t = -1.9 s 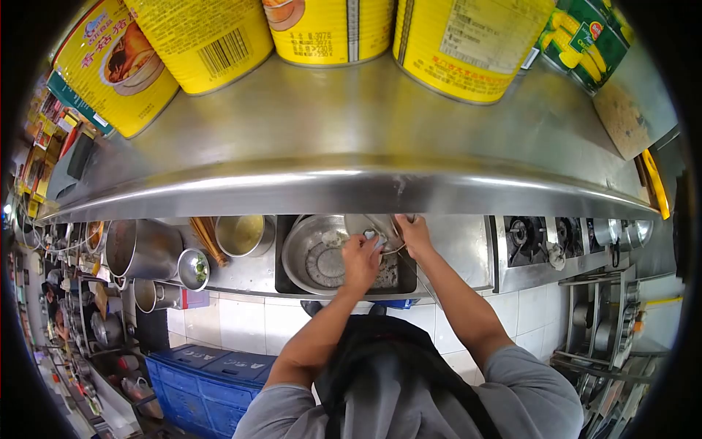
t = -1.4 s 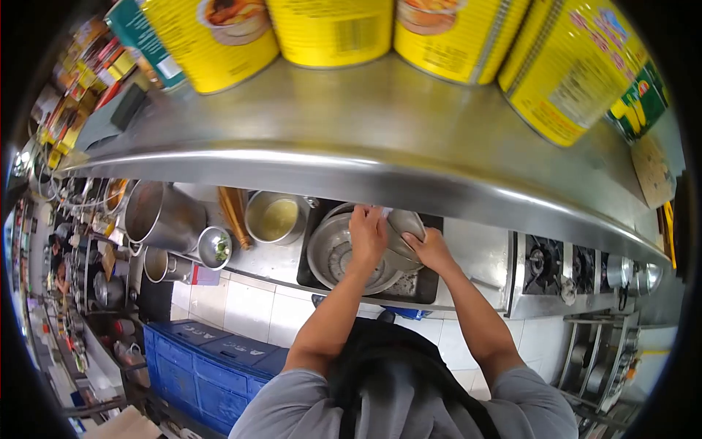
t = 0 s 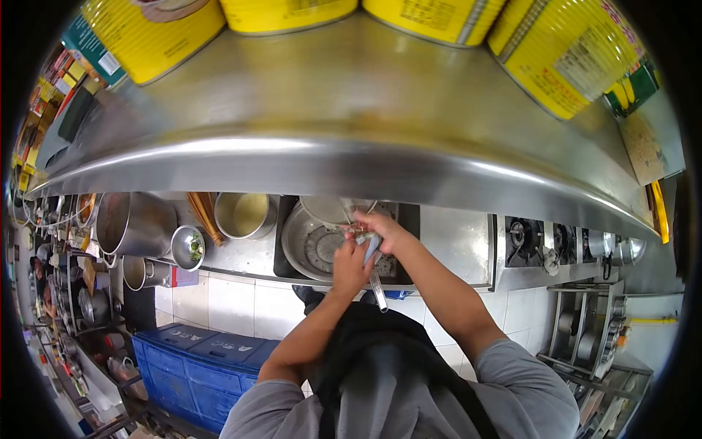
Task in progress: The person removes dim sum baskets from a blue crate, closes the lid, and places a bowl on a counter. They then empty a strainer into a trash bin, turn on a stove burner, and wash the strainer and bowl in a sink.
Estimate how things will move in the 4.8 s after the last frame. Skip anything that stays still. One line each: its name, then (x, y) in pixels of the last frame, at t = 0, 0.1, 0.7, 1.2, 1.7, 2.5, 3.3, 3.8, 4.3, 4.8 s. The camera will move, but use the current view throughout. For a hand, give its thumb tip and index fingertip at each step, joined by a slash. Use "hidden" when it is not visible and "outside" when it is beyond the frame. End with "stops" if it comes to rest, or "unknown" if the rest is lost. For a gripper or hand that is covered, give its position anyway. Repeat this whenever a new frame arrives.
long-handled mesh strainer: (338, 210) (336, 212) (430, 204) (466, 213) stops
light blue sponge: (371, 245) (358, 256) (345, 256) (316, 228) (255, 203) (330, 197) hidden hidden (389, 174) (337, 164)
large perforated steel bowl: (321, 244) (321, 244) (321, 244) (321, 244) (321, 244) (355, 230) (361, 226) (364, 226) (376, 218) (377, 217)
left hand: (371, 253)/(365, 240) (359, 263)/(357, 249) (350, 259)/(343, 251) (318, 225)/(311, 227) (260, 213)/(245, 201) (336, 207)/(327, 186) (346, 161)/(339, 153) (378, 166)/(368, 157) (394, 170)/(389, 153) (351, 163)/(341, 152)
right hand: (361, 207)/(351, 221) (348, 218)/(346, 221) (404, 198)/(392, 207) (454, 211)/(451, 223) (466, 229)/(491, 234) (382, 218)/(381, 210) (403, 222)/(411, 224) (413, 204)/(409, 193) (412, 208)/(408, 196) (424, 209)/(416, 193)

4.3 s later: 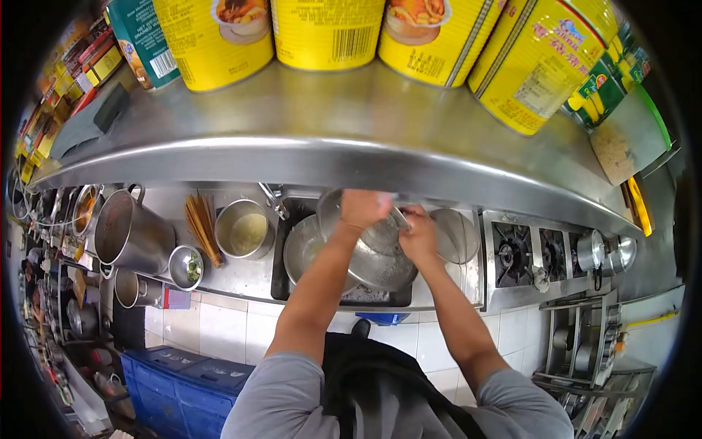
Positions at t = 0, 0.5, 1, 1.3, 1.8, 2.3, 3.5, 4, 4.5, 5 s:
light blue sponge: (384, 200) (335, 191) (355, 211) (339, 248) (254, 223) (336, 217) (352, 210) (364, 258) (353, 219) (390, 235)
large perforated steel bowl: (373, 239) (374, 238) (359, 246) (382, 230) (356, 246) (330, 258) (355, 249) (366, 243) (359, 254) (352, 259)
left hand: (389, 196)/(384, 180) (348, 191)/(338, 180) (356, 217)/(355, 207) (336, 260)/(339, 247) (254, 227)/(249, 219) (345, 227)/(330, 212) (342, 216)/(349, 204) (357, 268)/(366, 253) (356, 227)/(352, 213) (393, 246)/(389, 231)
right hand: (406, 231)/(402, 221) (416, 232)/(409, 217) (409, 250)/(404, 237) (425, 239)/(421, 224) (404, 255)/(402, 245) (381, 261)/(378, 249) (400, 252)/(391, 235) (414, 259)/(408, 239) (405, 260)/(401, 243) (398, 257)/(396, 240)

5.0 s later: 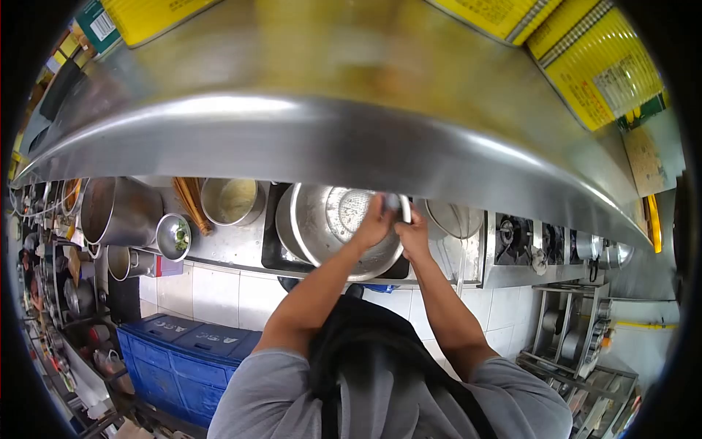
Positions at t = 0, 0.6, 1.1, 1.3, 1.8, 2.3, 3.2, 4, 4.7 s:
light blue sponge: (391, 203) (304, 198) (234, 180) (248, 194) (314, 175) (302, 183) (343, 202) (328, 189) (243, 189)
large perforated steel bowl: (349, 227) (330, 238) (326, 219) (332, 222) (340, 221) (340, 222) (338, 204) (357, 229) (340, 206)
left hand: (393, 215)/(390, 198) (311, 212)/(302, 192) (240, 186)/(233, 176) (259, 201)/(257, 185) (313, 178)/(316, 177) (300, 186)/(304, 184) (362, 222)/(356, 203) (332, 179)/(333, 184) (246, 199)/(238, 183)
right hand: (398, 227)/(396, 209) (356, 221)/(368, 211) (369, 189)/(358, 196) (380, 190)/(365, 196) (356, 209)/(364, 226) (364, 209)/(373, 231) (366, 187)/(357, 213) (379, 227)/(389, 242) (391, 192)/(378, 198)

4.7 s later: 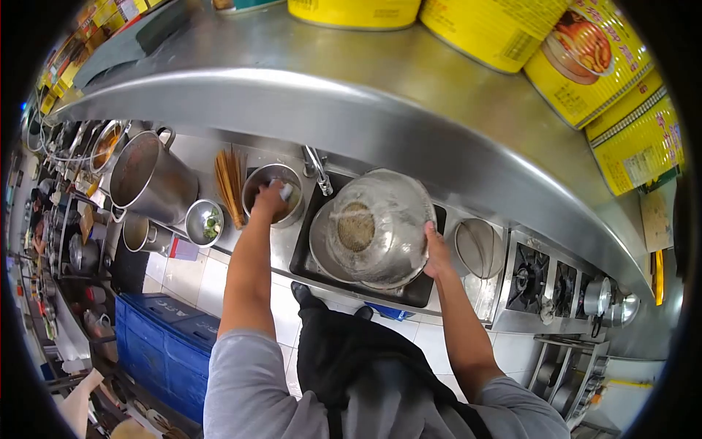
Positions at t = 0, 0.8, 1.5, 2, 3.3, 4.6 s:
light blue sponge: (285, 192) (357, 206) (396, 202) (335, 255) (394, 206) (358, 245)
large perforated steel bowl: (378, 228) (388, 240) (393, 245) (392, 240) (409, 250) (397, 247)
left hand: (286, 203)/(281, 186) (358, 207)/(357, 204) (398, 210)/(397, 198) (341, 260)/(333, 249) (389, 195)/(386, 200) (381, 247)/(370, 243)
right hand: (429, 224)/(415, 227) (425, 230)/(415, 238) (419, 222)/(401, 239) (438, 250)/(425, 248) (429, 244)/(438, 263) (465, 248)/(429, 250)

